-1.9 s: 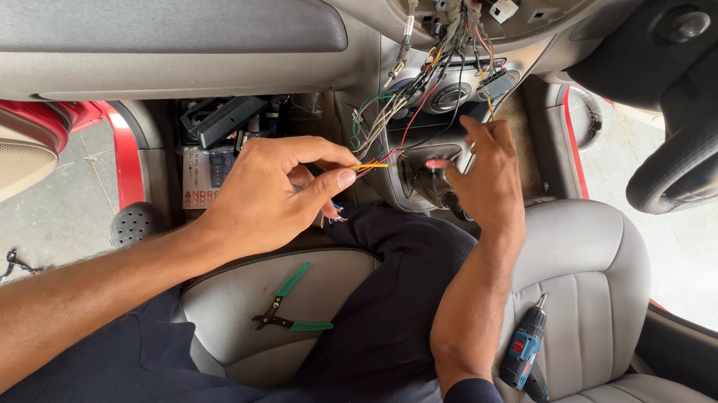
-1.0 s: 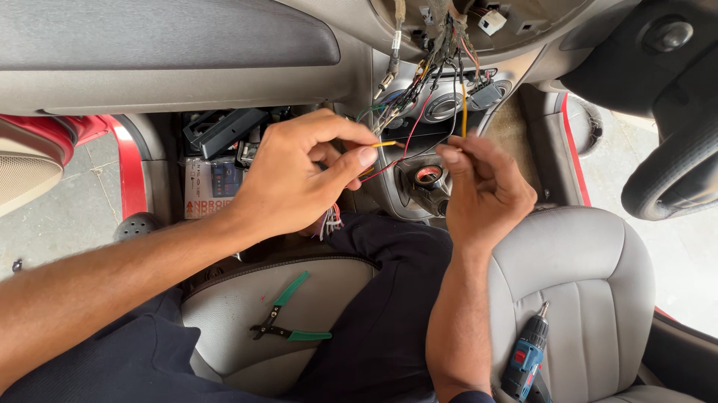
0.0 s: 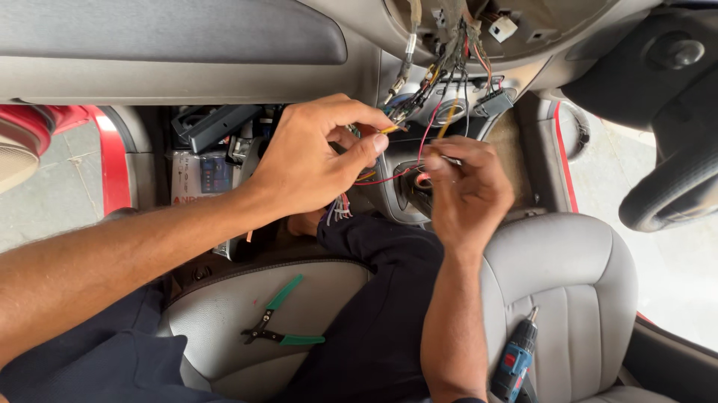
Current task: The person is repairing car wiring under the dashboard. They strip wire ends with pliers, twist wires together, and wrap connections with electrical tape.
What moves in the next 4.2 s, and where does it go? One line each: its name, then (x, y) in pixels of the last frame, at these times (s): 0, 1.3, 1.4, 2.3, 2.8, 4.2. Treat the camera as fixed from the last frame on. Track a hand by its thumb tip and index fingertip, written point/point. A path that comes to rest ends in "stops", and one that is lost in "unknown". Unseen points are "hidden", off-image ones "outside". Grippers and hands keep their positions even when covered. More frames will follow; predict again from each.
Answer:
multicolored wiring harness: (390, 132) (396, 136) (395, 136) (397, 140) (396, 143) (400, 150)
left hand: (383, 142)/(389, 128) (391, 144)/(393, 134) (391, 145)/(393, 134) (373, 149)/(381, 149) (377, 146)/(380, 141) (388, 156)/(382, 152)
right hand: (430, 156)/(443, 150) (407, 146)/(414, 139) (404, 149)/(402, 141) (404, 157)/(405, 158) (408, 165)/(429, 148) (408, 163)/(400, 161)

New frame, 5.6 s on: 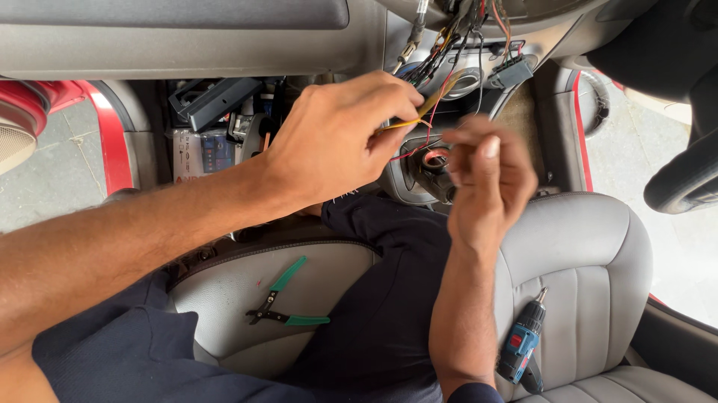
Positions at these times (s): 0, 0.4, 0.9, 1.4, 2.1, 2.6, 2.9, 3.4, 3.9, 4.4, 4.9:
multicolored wiring harness: (413, 123) (393, 114) (387, 108) (388, 109) (403, 158) (400, 163) (397, 157) (394, 153) (397, 152) (394, 149) (393, 145)
black electrical tape roll: (435, 160) (435, 160) (435, 160) (435, 160) (435, 160) (435, 160) (435, 160) (429, 157) (463, 228) (405, 189) (402, 187)
left hand: (406, 125)/(402, 110) (389, 122)/(386, 103) (381, 110)/(381, 103) (374, 116)/(377, 101) (396, 177)/(407, 160) (389, 191)/(396, 176) (391, 185)/(386, 174) (386, 181)/(387, 173) (386, 184)/(392, 172) (387, 189)/(389, 158) (382, 167)/(387, 156)
right hand: (493, 143)/(468, 135) (460, 136)/(480, 133) (445, 129)/(479, 123) (447, 121)/(481, 112) (464, 138)/(492, 126) (460, 142)/(475, 130) (463, 158)/(444, 144) (449, 172)/(438, 152) (461, 251)/(466, 229) (405, 204)/(410, 182) (406, 216)/(410, 197)

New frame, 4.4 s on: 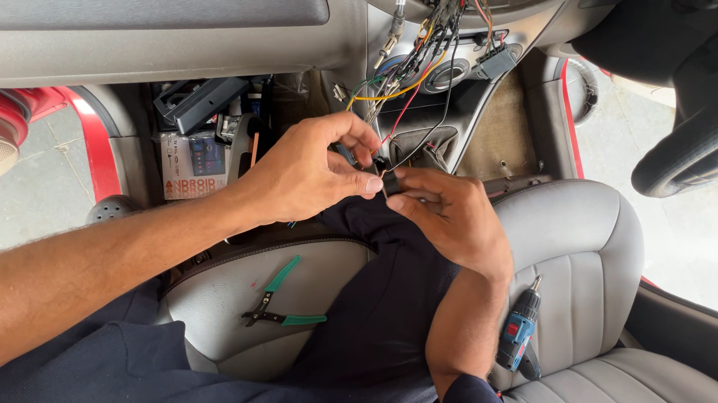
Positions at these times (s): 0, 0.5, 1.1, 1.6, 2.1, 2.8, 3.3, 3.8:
multicolored wiring harness: (379, 146) (378, 141) (376, 140) (378, 132) (380, 144) (379, 149) (384, 136) (378, 128)
black electrical tape roll: (393, 186) (389, 184) (390, 199) (397, 168) hidden hidden (388, 185) (374, 162)
left hand: (375, 187)/(375, 154) (368, 164)/(373, 153) (371, 171)/(371, 159) (385, 206)/(373, 163) (386, 205)/(372, 173) (380, 203)/(395, 197) (385, 178)/(375, 168) (370, 177)/(347, 186)
right hand: (395, 200)/(399, 179) (396, 213)/(400, 193) (400, 231)/(405, 208) (406, 186)/(406, 158) (402, 201)/(399, 182) (404, 189)/(411, 173) (405, 183)/(405, 170) (401, 190)/(406, 171)

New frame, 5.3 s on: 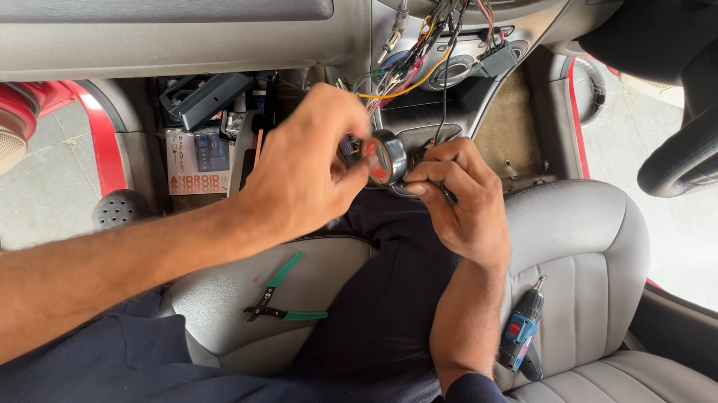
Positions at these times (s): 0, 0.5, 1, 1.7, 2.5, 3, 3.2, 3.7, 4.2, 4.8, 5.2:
multicolored wiring harness: (384, 112) (377, 141) (377, 126) (383, 126) (371, 143) (372, 119) (372, 132) (359, 108) (377, 153) (380, 146) (379, 142)
black electrical tape roll: (385, 158) (395, 210) (386, 164) (402, 186) hidden hidden hidden hidden (463, 230) (445, 165) (449, 163)
left hand: (374, 159)/(363, 129) (369, 207)/(373, 184) (381, 161)/(357, 152) (389, 195)/(387, 184) (365, 173)/(367, 169) (369, 163)/(365, 159) (371, 163)/(363, 159) (378, 181)/(381, 172) (400, 194)/(393, 184) (391, 188)/(395, 178) (395, 174)/(397, 173)
right hand: (408, 185)/(417, 175) (405, 179)/(413, 172) (410, 172)/(419, 166) (397, 181)/(405, 171) (375, 180)/(375, 176) (375, 173)/(365, 181) (377, 188)/(372, 186) (360, 350)/(352, 336) (429, 218)/(450, 213) (413, 157)/(427, 153) (417, 154)/(432, 150)

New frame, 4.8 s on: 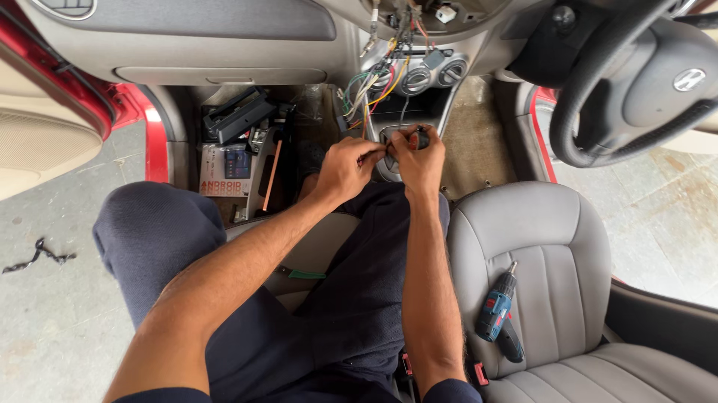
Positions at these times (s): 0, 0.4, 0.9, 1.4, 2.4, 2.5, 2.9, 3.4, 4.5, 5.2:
multicolored wiring harness: (372, 125) (372, 124) (373, 124) (371, 118) (361, 88) (358, 87) (355, 83) (361, 87) (350, 76) (350, 80)
black electrical tape roll: (418, 139) (422, 138) (423, 136) (420, 137) (397, 97) (410, 95) (397, 72) (399, 82) (352, 92) (369, 62)
left hand: (381, 154)/(383, 147) (384, 146)/(386, 149) (386, 146)/(382, 147) (367, 117)/(370, 101) (365, 77)/(363, 97) (360, 81)/(362, 96) (353, 95)/(358, 93) (354, 98)/(354, 100) (342, 80)/(344, 65) (343, 83)/(347, 77)
right hand: (396, 134)/(406, 131) (399, 132)/(409, 129) (400, 131)/(407, 129) (397, 132)/(404, 128) (369, 100)/(385, 90) (381, 96)/(398, 89) (362, 64)/(380, 59) (370, 79)/(391, 68) (339, 100)/(341, 94) (366, 84)/(362, 53)

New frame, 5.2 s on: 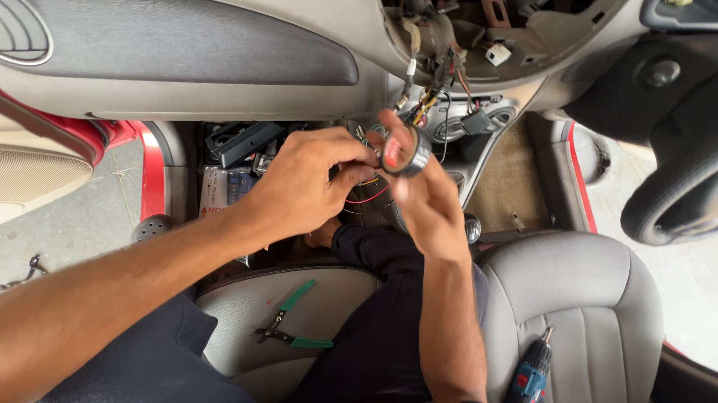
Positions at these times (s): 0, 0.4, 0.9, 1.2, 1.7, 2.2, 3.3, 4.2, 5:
multicolored wiring harness: (376, 166) (373, 160) (369, 159) (375, 156) (384, 153) (382, 157) (368, 174) (376, 163) (378, 172)
black electrical tape roll: (404, 151) (424, 166) (403, 174) (391, 179) (370, 188) (372, 191) (366, 156) (369, 187) (369, 147)
left hand: (366, 169)/(373, 162) (364, 164)/(360, 161) (361, 158)/(357, 152) (355, 171)/(370, 149) (358, 181)/(380, 168) (359, 201)/(374, 180) (350, 152)/(353, 148) (358, 186)/(371, 149) (358, 134)/(355, 121)
right hand: (398, 183)/(394, 136) (393, 140)/(413, 131) (369, 163)/(377, 149) (381, 160)/(386, 148) (382, 168)/(388, 160) (390, 167)/(389, 161) (370, 176)/(375, 159) (382, 166)/(385, 155) (377, 169)/(380, 155)

